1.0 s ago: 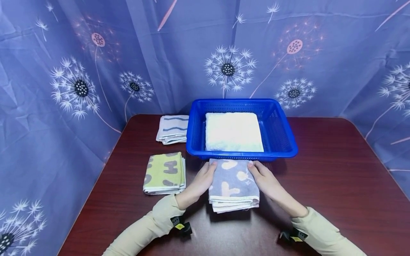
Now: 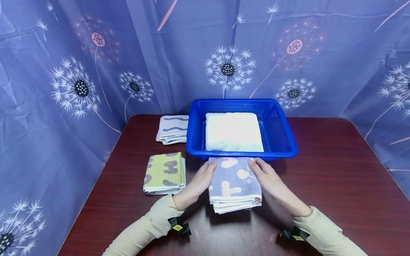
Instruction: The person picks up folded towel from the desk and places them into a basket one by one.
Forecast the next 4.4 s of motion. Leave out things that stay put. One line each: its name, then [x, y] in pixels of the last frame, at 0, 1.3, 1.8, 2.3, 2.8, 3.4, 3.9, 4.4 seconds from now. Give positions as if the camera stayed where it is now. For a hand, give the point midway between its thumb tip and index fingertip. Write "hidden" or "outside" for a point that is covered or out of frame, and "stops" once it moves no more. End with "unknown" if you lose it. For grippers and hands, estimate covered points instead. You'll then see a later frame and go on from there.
folded lavender patterned towel: [235, 183] [236, 178] [236, 177] [236, 173] [236, 170] [236, 163] [237, 155] [236, 148]
left hand: [219, 161] [222, 158] [223, 156] [222, 154] [221, 151] [220, 147] [219, 143] [220, 139]
right hand: [251, 163] [251, 158] [252, 158] [251, 154] [251, 151] [252, 145] [253, 143] [252, 140]

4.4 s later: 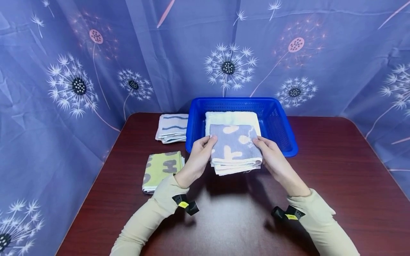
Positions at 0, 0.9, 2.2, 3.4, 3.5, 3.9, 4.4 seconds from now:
folded lavender patterned towel: [236, 148] [236, 140] [234, 130] stops
left hand: [220, 138] [221, 133] [221, 123] [224, 122] [223, 122] [220, 121] [224, 123]
right hand: [253, 139] [254, 131] [251, 125] stops

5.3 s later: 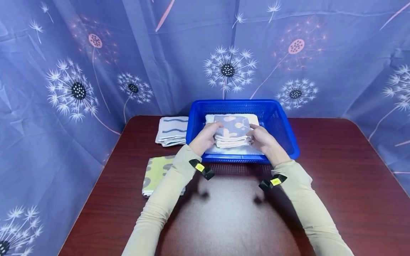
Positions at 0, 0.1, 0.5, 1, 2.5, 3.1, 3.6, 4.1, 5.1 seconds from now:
folded green and gray towel: [158, 171] [158, 171] [158, 171] [158, 171] [158, 171] [158, 171] [158, 171] [163, 180] [165, 180]
left hand: [222, 126] [221, 126] [222, 128] [220, 131] [173, 139] [166, 148] [160, 154] [160, 157] [154, 160]
right hand: [251, 130] [252, 130] [254, 130] [258, 130] [294, 134] [292, 138] [290, 141] [291, 142] [288, 145]

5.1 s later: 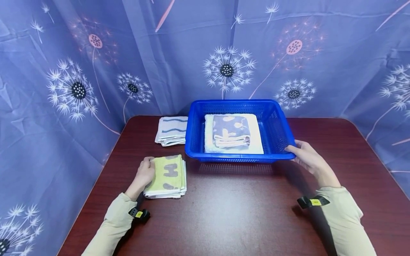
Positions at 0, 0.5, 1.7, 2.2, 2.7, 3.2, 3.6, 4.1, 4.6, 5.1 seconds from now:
folded green and gray towel: [166, 176] [168, 178] [175, 186] [177, 188] [180, 189] [184, 190] [189, 191] [196, 191] [203, 192] [210, 193]
left hand: [154, 159] [156, 160] [164, 166] [167, 169] [169, 170] [172, 172] [176, 173] [183, 174] [190, 173] [197, 174]

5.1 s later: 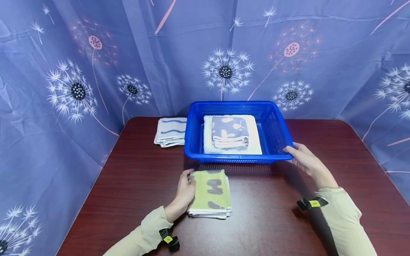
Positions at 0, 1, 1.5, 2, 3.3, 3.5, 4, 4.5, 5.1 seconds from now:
folded green and gray towel: [209, 193] [221, 193] [225, 193] [229, 193] stops
left hand: [196, 174] [206, 174] [210, 172] [213, 172] [209, 176] [209, 177] [210, 178] [213, 179] [215, 180]
right hand: [284, 147] [284, 147] [284, 147] [284, 147] [291, 160] [282, 170] [260, 179] [253, 179] [247, 180]

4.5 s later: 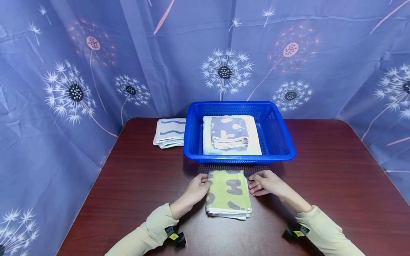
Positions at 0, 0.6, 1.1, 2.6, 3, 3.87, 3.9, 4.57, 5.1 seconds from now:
folded green and gray towel: [228, 193] [228, 194] [228, 194] [230, 195] [231, 195] [232, 191] [233, 191] [233, 189] [234, 186]
left hand: [212, 180] [214, 181] [216, 182] [212, 175] [212, 174] [216, 170] [216, 170] [218, 169] [217, 166]
right hand: [252, 179] [246, 180] [244, 179] [243, 175] [243, 174] [244, 170] [244, 169] [245, 166] [245, 163]

